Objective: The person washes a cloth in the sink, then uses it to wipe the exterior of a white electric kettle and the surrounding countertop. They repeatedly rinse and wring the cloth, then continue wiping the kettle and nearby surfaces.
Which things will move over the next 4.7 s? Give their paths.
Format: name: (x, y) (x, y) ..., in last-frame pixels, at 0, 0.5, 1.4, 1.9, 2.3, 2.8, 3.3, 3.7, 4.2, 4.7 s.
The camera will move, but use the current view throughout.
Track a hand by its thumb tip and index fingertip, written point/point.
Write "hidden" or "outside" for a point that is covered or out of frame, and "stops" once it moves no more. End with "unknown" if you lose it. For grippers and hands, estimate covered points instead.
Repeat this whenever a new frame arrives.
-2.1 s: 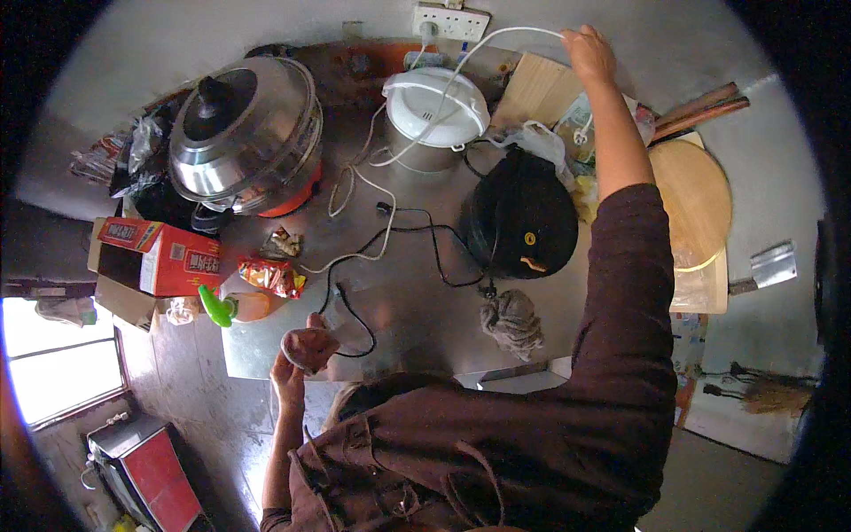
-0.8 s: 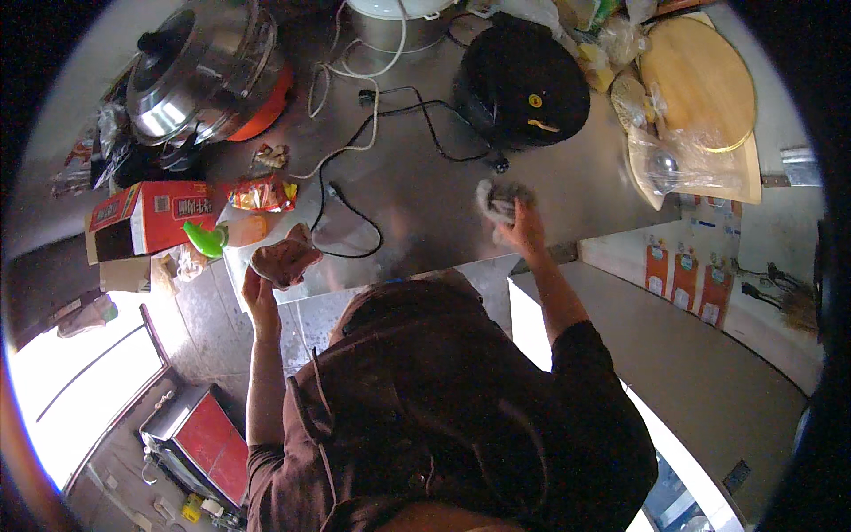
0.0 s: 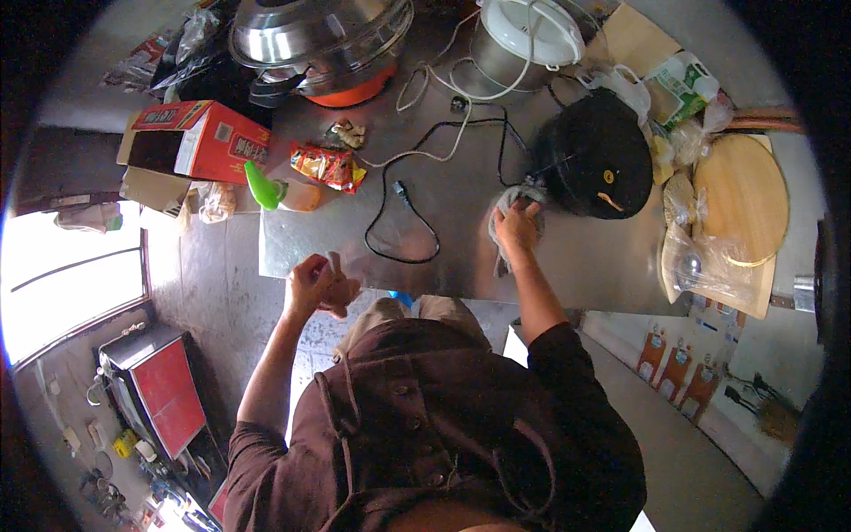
pink cloth: (338, 289) (311, 242) (335, 243) (335, 243) (335, 243) (335, 243) (335, 243) (335, 243) (335, 243) (300, 305)
grey cloth: (513, 217) (521, 217) (521, 217) (521, 217) (521, 217) (521, 217) (507, 205) (496, 147) (398, 191) (353, 246)
detachable black power cord: (425, 137) (420, 131) (442, 231) (508, 267) (720, 250) (673, 158) (677, 184) stops
black cooker's cord with plug: (535, 180) (535, 180) (535, 180) (535, 180) (535, 180) (535, 180) (535, 180) (535, 180) (441, 125) (421, 133)
white power cord: (499, 96) (499, 96) (499, 96) (499, 96) (499, 96) (499, 96) (499, 96) (461, 89) (441, 82) (457, 99)
left hand: (329, 266)/(328, 265) (363, 233)/(351, 210) (427, 212)/(439, 221) (532, 278)/(533, 263) (525, 278)/(532, 255) (412, 288)/(409, 280) (407, 191)/(395, 175) (404, 132)/(397, 128) (399, 139)/(401, 121) (304, 324)/(300, 310)
right hand: (497, 214)/(520, 208) (461, 161)/(471, 159) (488, 288)/(494, 261) (466, 333)/(477, 311) (717, 275)/(705, 271) (672, 175)/(680, 165) (478, 221)/(516, 191) (481, 154)/(503, 127) (407, 209)/(388, 181) (368, 274)/(359, 257)

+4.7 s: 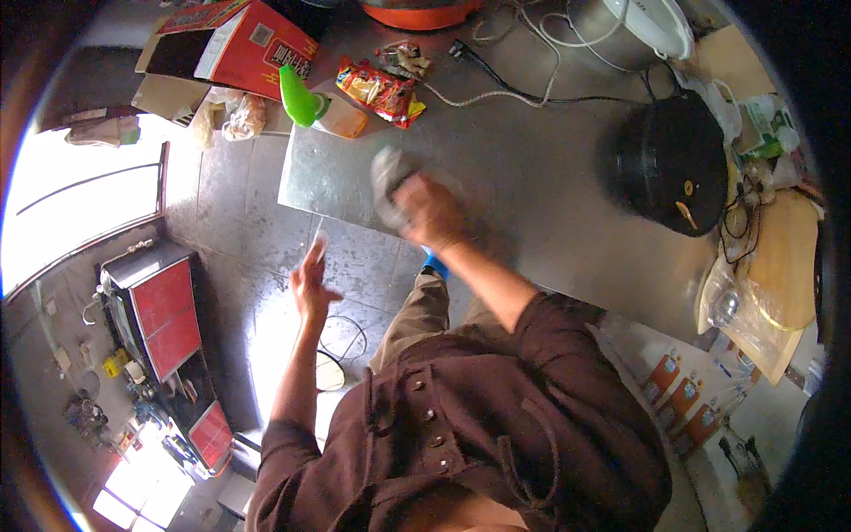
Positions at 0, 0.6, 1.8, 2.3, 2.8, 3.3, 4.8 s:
pink cloth: (319, 243) (320, 312) (332, 344) (353, 367) (394, 395) (366, 401) (229, 378)
grey cloth: (396, 186) (606, 267) (477, 204) (277, 191) (449, 237) hidden (115, 307)
left hand: (320, 265)/(318, 248) (313, 315)/(317, 307) (337, 351)/(334, 339) (364, 370)/(354, 361) (404, 397)/(394, 388) (371, 401)/(369, 399) (228, 374)/(232, 375)
right hand: (406, 221)/(400, 201) (606, 285)/(611, 271) (490, 235)/(490, 203) (314, 187)/(290, 183) (459, 237)/(446, 230) (427, 252)/(418, 236) (108, 295)/(113, 291)

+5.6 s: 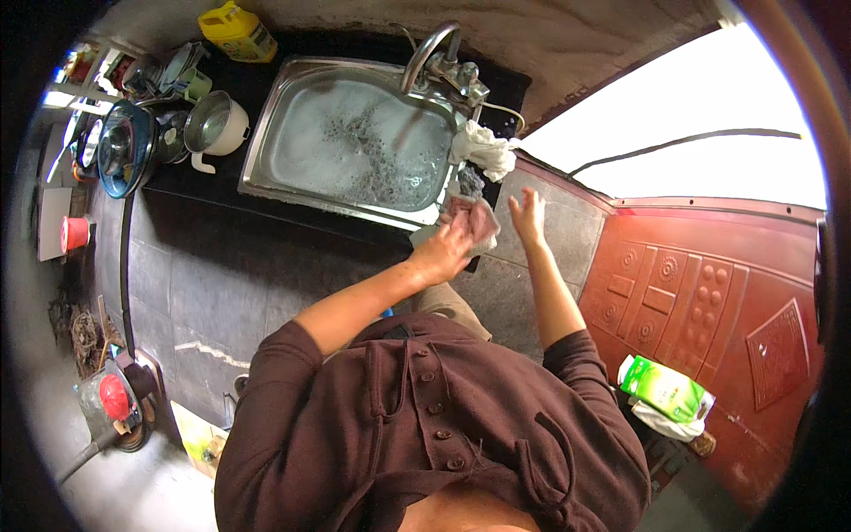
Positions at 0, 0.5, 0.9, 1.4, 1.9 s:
white cloth: (484, 149) (467, 131) (379, 149) (348, 130) (351, 145)
left hand: (458, 256)/(465, 242) (427, 176)/(430, 178) (378, 133)/(391, 136) (347, 131)/(359, 133) (348, 120)/(362, 124)
right hand: (498, 200)/(517, 188) (472, 131)/(477, 119) (340, 199)/(335, 184) (346, 118)/(353, 133) (379, 122)/(378, 132)

